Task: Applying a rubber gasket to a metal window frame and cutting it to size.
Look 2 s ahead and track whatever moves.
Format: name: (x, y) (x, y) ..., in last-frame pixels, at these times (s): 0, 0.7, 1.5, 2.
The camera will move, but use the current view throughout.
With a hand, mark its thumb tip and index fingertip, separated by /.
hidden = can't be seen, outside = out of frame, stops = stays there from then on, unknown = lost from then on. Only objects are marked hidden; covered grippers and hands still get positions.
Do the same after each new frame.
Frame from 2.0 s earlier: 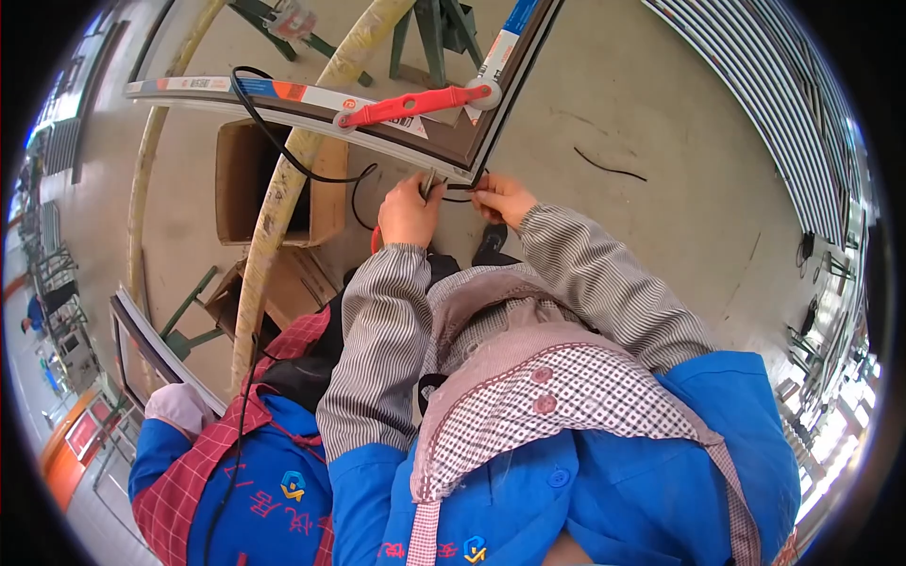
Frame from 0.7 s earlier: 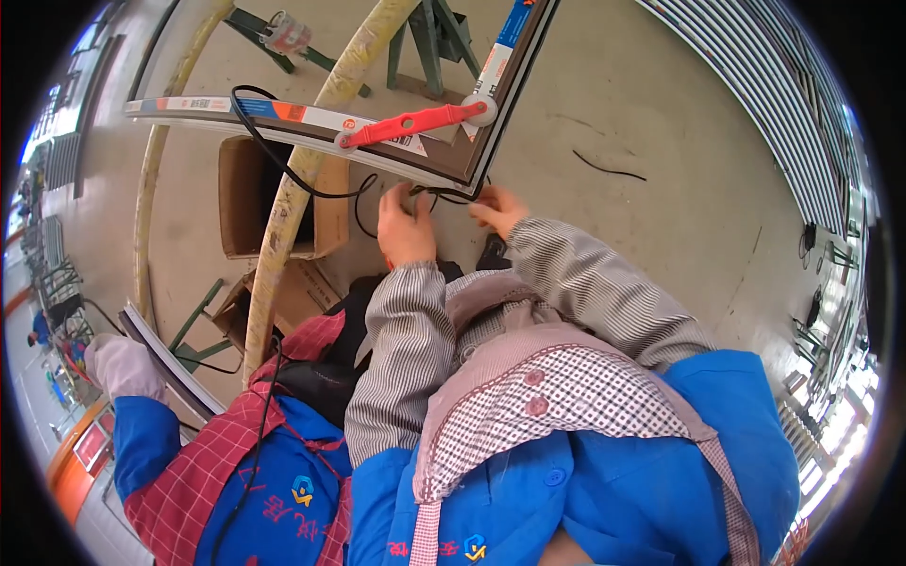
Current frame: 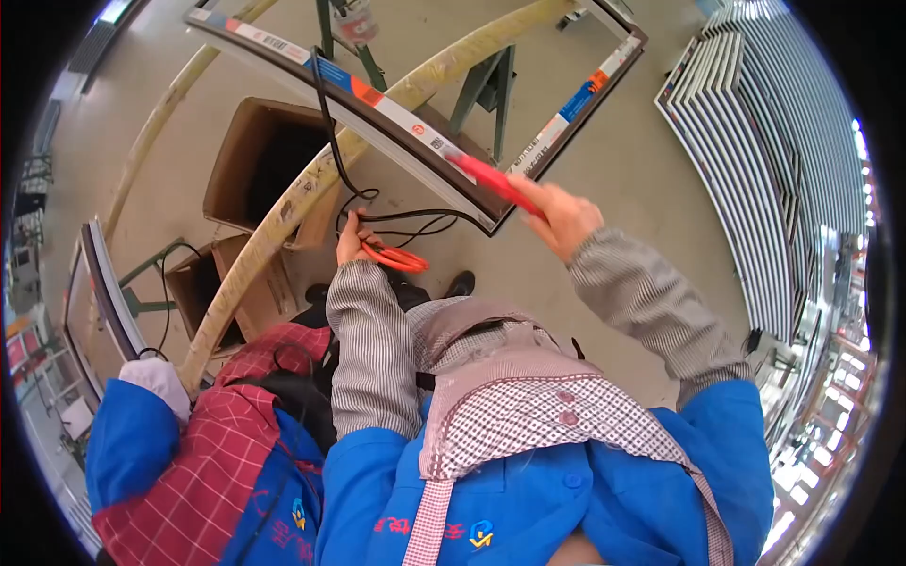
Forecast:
red double-wheel roller tool: (498, 184) (520, 236) (438, 170) (296, 2)
red-handled scissors: (379, 252) (402, 203) (378, 233) (375, 328)
black rubber gasket strip: (354, 209) (362, 154) (346, 205) (346, 299)
left hand: (349, 212)/(359, 212) (371, 147)/(374, 148) (327, 210)/(338, 201) (319, 310)/(326, 302)
right hand: (539, 220)/(517, 183) (543, 251)/(519, 232) (460, 181)/(439, 171) (316, 54)/(318, 47)

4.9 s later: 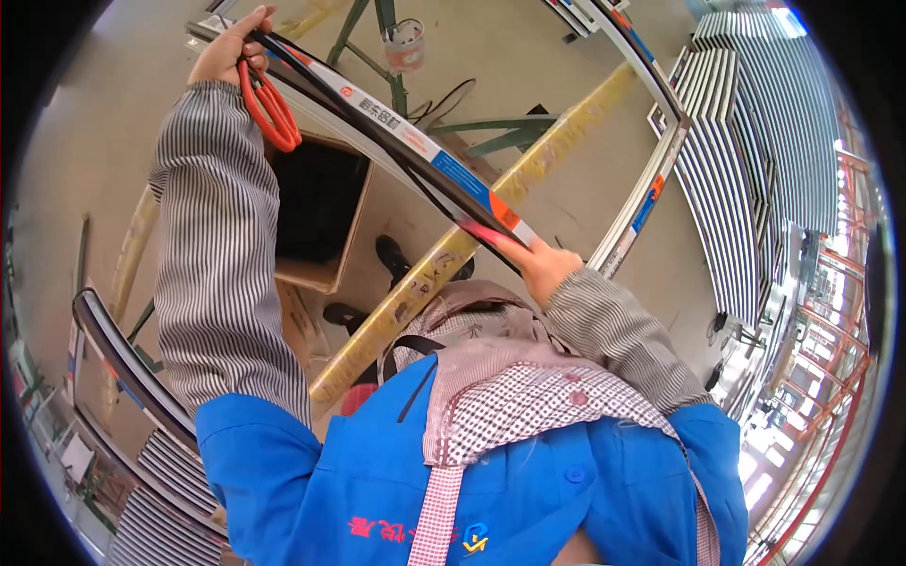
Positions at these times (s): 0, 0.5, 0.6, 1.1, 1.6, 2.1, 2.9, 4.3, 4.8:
red double-wheel roller tool: (495, 239) (354, 114) (371, 132) (231, 53) (193, 49) (215, 44) (604, 382) (664, 290) (697, 216)
red-handled scissors: (255, 85) (264, 61) (236, 62) (193, 8) (178, 36) (195, 141) (314, 247) (469, 323) (745, 172)
black rubber gasket strip: (259, 37) (267, 20) (234, 24) (205, 10) (190, 29) (236, 60) stops
left hand: (256, 9)/(267, 7) outside/(270, 1) (232, 6)/(237, 11) (209, 11)/(206, 13) (189, 33)/(184, 34) (172, 99)/(183, 96) (289, 166)/(309, 169) (465, 253)/(460, 252) (755, 133)/(750, 138)
right hand: (533, 273)/(507, 247) (400, 138)/(370, 122) (409, 152)/(372, 134) (283, 73)/(250, 67) (230, 56)/(216, 53) (238, 47)/(232, 37) (599, 392)/(599, 373) (663, 303)/(668, 294) (683, 287)/(683, 292)

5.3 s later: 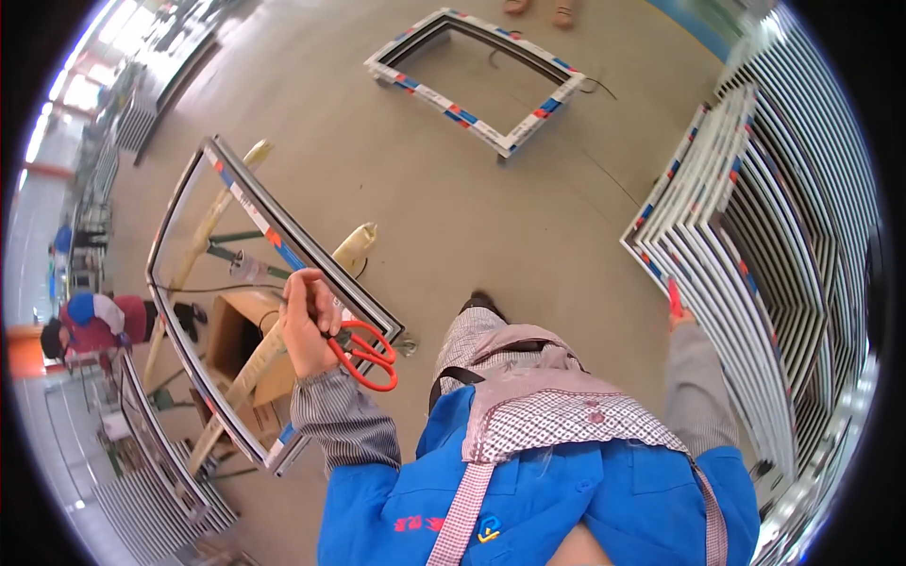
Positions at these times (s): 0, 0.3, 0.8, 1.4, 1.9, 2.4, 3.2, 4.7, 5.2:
red double-wheel roller tool: (675, 300) (625, 208) (602, 146) (289, 41) (215, 93) (169, 140) (157, 235) (143, 303) (162, 317)
red-handled scissors: (344, 341) (294, 272) (254, 163) (212, 143) (178, 149) (170, 156) (170, 264) (125, 215) (121, 222)
black rubber gasket strip: (177, 290) (177, 290) (177, 290) (177, 290) (177, 290) (177, 290) (177, 290) (147, 203) (134, 195)
left hand: (293, 284)/(313, 280) (246, 239)/(262, 229) (219, 161)/(229, 152) (186, 163)/(188, 154) (157, 174)/(159, 170) (155, 184)/(153, 182) (164, 293)/(163, 290) (128, 209)/(131, 212) (121, 201)/(125, 201)
right hand: (665, 312)/(668, 312) (629, 211)/(629, 209) (569, 100)/(569, 105) (301, 38)/(298, 36) (250, 66)/(254, 63) (176, 137)/(178, 136) (159, 226)/(160, 229) (138, 304)/(143, 307) (162, 322)/(162, 323)

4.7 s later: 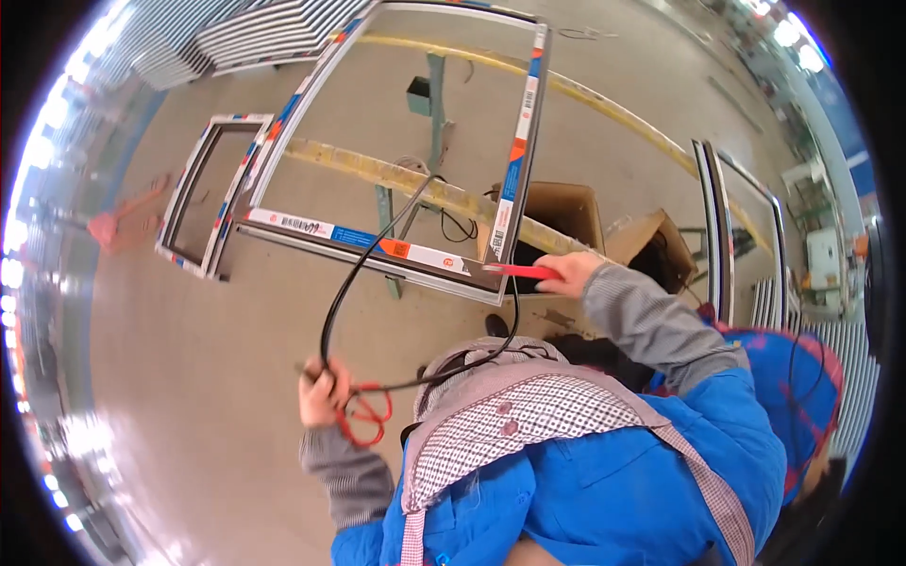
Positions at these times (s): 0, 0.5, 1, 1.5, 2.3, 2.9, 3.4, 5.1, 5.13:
red double-wheel roller tool: (531, 272) (521, 218) (509, 258) (508, 290) (356, 205) (389, 371) (459, 268) (459, 257) (459, 257)
red-handled scissors: (350, 402) (402, 484) (417, 484) (413, 481) (337, 481) (229, 415) (328, 446) (485, 354) (485, 354)
black rubber gasket strip: (326, 361) (344, 475) (357, 481) (355, 475) (298, 405) (167, 378) (348, 331) (332, 254) (332, 255)
left hand: (324, 365)/(334, 362) (346, 490)/(342, 473) (359, 488)/(355, 472) (359, 482)/(356, 468) (303, 436)/(308, 424) (180, 396)/(190, 393) (283, 444)/(290, 438) (504, 324)/(505, 328) (504, 324)/(505, 327)
right hand: (545, 289)/(540, 273) (526, 207)/(526, 202) (519, 238)/(518, 233) (521, 271)/(521, 264) (357, 249)/(355, 237) (398, 389)/(385, 363) (467, 260)/(464, 254) (502, 348)/(468, 370) (502, 347)/(468, 370)

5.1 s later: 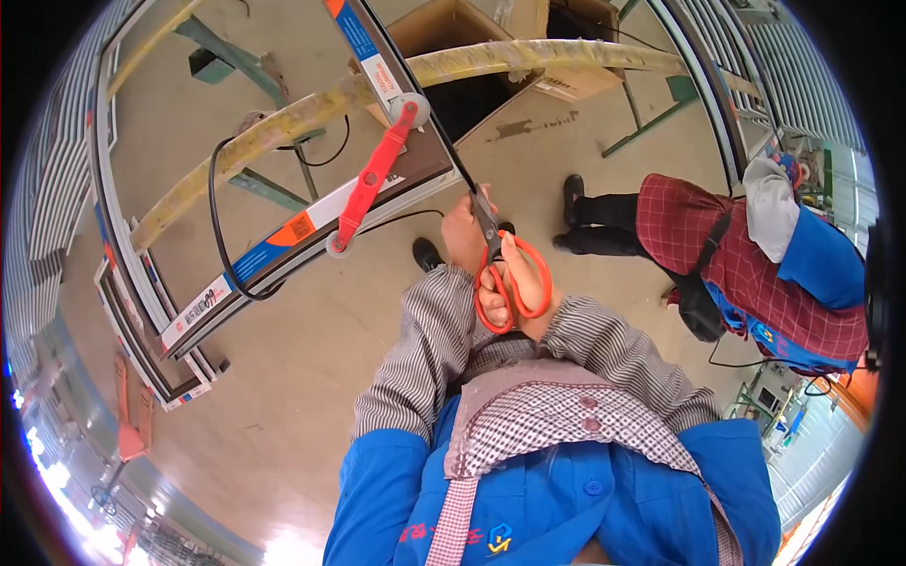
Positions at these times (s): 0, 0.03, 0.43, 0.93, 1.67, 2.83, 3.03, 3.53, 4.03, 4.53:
red-handled scissors: (497, 253) (497, 253) (494, 250) (501, 250) (561, 205) (530, 203) (533, 198) (509, 232) (507, 232) (514, 212)
black rubber gasket strip: (255, 296) (255, 297) (258, 296) (260, 296) (270, 293) (278, 290) stops
left hand: (485, 194)/(489, 194) (485, 194)/(488, 194) (485, 190)/(485, 191) (488, 192)/(488, 201) (479, 199)/(479, 186) (473, 190)/(467, 181) (475, 189)/(467, 179) (462, 214)/(469, 197) (457, 203)/(455, 192) (456, 167)/(457, 173)
right hand: (511, 233)/(493, 285) (511, 232)/(493, 284) (506, 230)/(489, 282) (507, 235)/(500, 284) (564, 216)/(573, 239) (528, 213)/(559, 225) (533, 212)/(560, 222) (536, 232)/(536, 212) (451, 159)/(464, 163) (455, 145)/(467, 153)

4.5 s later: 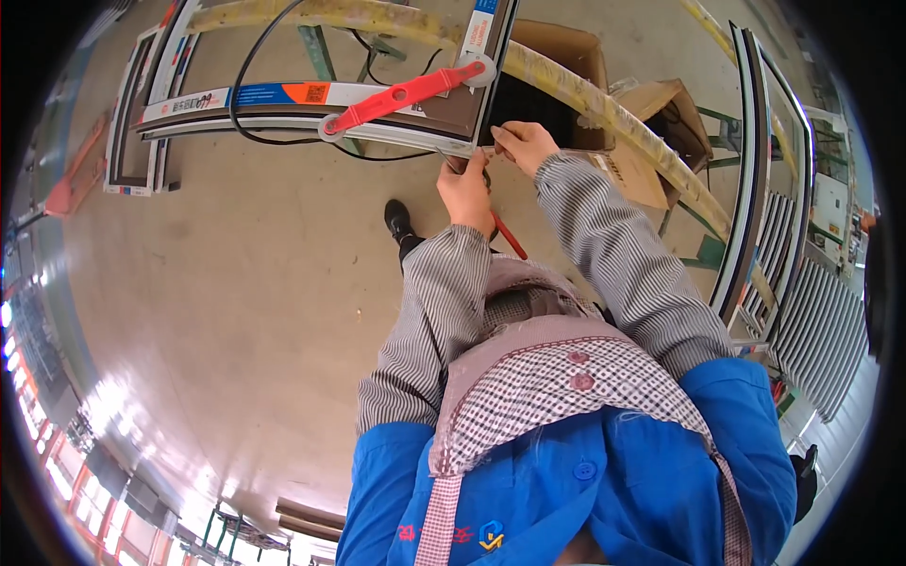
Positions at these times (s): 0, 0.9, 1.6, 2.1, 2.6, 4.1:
red-handled scissors: (495, 222) (397, 194) (395, 171) (376, 230) (358, 237) (351, 227)
black rubber gasket strip: (260, 140) (262, 138) (254, 135) (257, 137) (274, 141) (281, 140)
left hand: (478, 150)/(475, 156) (444, 163)/(432, 156) (434, 152)/(420, 145) (412, 163)/(406, 157) (309, 164)/(314, 152) (277, 166)/(278, 157)
right hand: (492, 134)/(495, 149) (476, 173)/(468, 169) (443, 152)/(454, 164) (364, 257)/(366, 233) (335, 250)/(362, 249) (331, 240)/(355, 235)

